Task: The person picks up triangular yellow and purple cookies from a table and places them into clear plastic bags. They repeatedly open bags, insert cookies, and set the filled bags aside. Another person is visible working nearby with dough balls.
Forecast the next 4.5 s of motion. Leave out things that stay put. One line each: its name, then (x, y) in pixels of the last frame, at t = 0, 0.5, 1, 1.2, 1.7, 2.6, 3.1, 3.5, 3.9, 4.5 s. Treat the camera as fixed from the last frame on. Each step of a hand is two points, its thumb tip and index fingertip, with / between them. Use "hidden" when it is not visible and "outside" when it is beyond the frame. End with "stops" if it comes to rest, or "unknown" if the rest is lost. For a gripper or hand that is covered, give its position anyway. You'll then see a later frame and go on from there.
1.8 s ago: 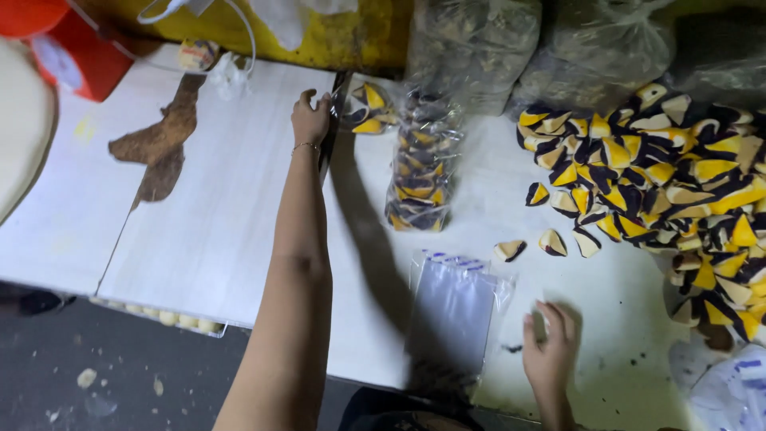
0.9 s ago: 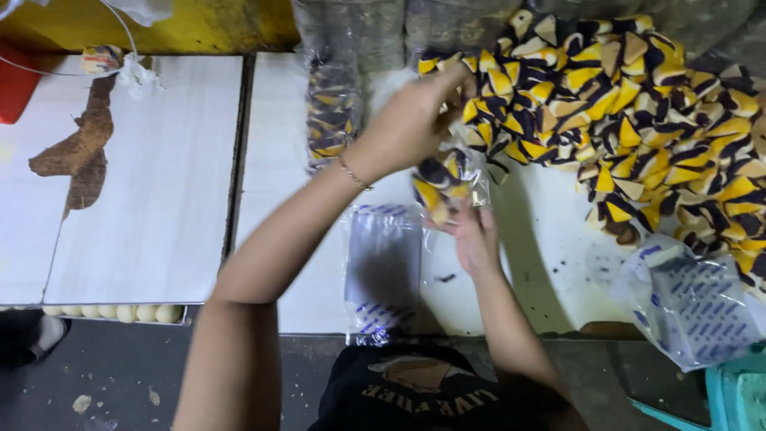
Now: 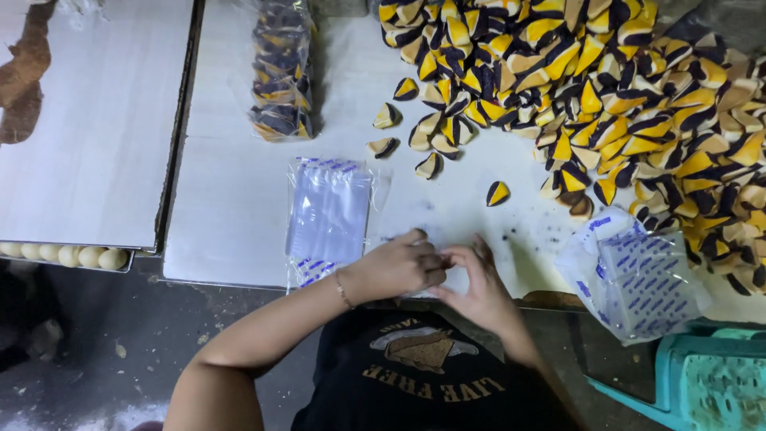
clear plastic cookie bag: (440, 275) (356, 248) (329, 214) (342, 213) (398, 225) (417, 246) (332, 231) (277, 207) (292, 235) (378, 228)
triangular yellow and purple cookie: (444, 146) (444, 146) (434, 143) (427, 159) (410, 187) (393, 243) (310, 234) (268, 227) (295, 247) (375, 251)
triangular cream and purple cookie: (429, 165) (429, 165) (429, 165) (429, 165) (404, 198) (390, 255) hidden hidden hidden hidden
triangular yellow and purple cookie: (420, 138) (420, 138) (420, 138) (420, 138) (420, 138) (420, 138) (420, 138) (417, 148) (375, 146) (365, 219)
left hand: (435, 267)/(431, 270) (343, 238)/(346, 240) (297, 228)/(327, 203) (314, 229)/(339, 207) (374, 235)/(382, 213) (401, 232)/(406, 221) (340, 216)/(338, 219) (280, 199)/(282, 203) (291, 220)/(301, 223) (391, 218)/(387, 205)
right hand: (434, 284)/(453, 250) (410, 215)/(408, 202) (431, 159)/(438, 140) (425, 174)/(432, 163) (412, 199)/(412, 183) (387, 260)/(391, 237) (328, 243)/(332, 219) (404, 155)/(415, 136) (376, 154)/(363, 139) (376, 217)/(374, 204)

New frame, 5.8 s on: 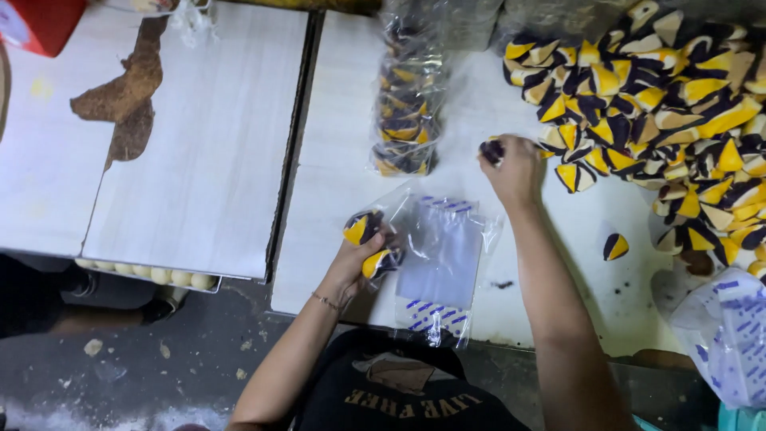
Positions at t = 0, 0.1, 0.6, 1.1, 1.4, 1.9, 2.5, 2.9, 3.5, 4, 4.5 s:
clear plastic cookie bag: (381, 239) (385, 238) (392, 221) (429, 214) (434, 85) (410, 42) (398, 37) stops
clear plastic cookie bag: hidden hidden hidden hidden hidden hidden (481, 258) (515, 330) (479, 316) (486, 236) (526, 303)
triangular yellow and purple cookie: (381, 262) (384, 264) (397, 244) hidden hidden hidden hidden hidden hidden hidden hidden
triangular yellow and purple cookie: (361, 227) (367, 227) (366, 211) hidden hidden hidden hidden hidden hidden hidden hidden
triangular yellow and purple cookie: (546, 151) (546, 151) (546, 151) (546, 151) (546, 151) (546, 151) (546, 151) (546, 151) (536, 147) (526, 163) (500, 309)
left hand: (386, 233)/(381, 225) (392, 234)/(387, 218) (399, 203)/(396, 197) (434, 222)/(425, 182) (429, 57)/(427, 62) (412, 15)/(404, 18) (479, 262)/(468, 259) (481, 293)/(473, 310) (443, 303)/(467, 291) (469, 227)/(483, 214) (536, 283)/(532, 277)
right hand: (477, 164)/(492, 146) (473, 172)/(491, 156) (416, 236)/(410, 217) (467, 189)/(462, 189) (546, 220)/(551, 211) (564, 284)/(561, 284) (500, 258)/(502, 257) (537, 311)/(547, 315) (541, 149)/(549, 134) (518, 181)/(530, 161) (516, 321)/(520, 295)

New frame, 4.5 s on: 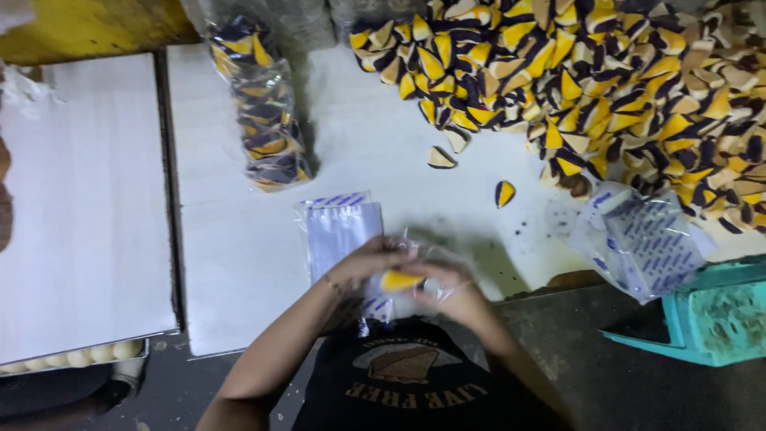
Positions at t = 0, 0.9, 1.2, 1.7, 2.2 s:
clear plastic cookie bag: (413, 269) (397, 265) (409, 261) (340, 238) (341, 266)
triangular yellow and purple cookie: (401, 281) (383, 274) (413, 279) (354, 257) (346, 291)
triangular yellow and purple cookie: (505, 193) (440, 159) (400, 244) (324, 232) (324, 256)
triangular cream and purple cookie: (442, 157) (455, 173) hidden hidden hidden
triangular cream and purple cookie: (456, 139) (456, 139) (456, 139) (448, 144) (423, 170)
left hand: (415, 248)/(414, 244) (370, 250)/(375, 251) (407, 239)/(399, 237) (358, 229)/(352, 227) (346, 259)/(341, 258)
right hand: (407, 289)/(405, 264) (439, 171)/(440, 153) (420, 247)/(418, 229) (420, 164)/(434, 145) (437, 118)/(446, 100)

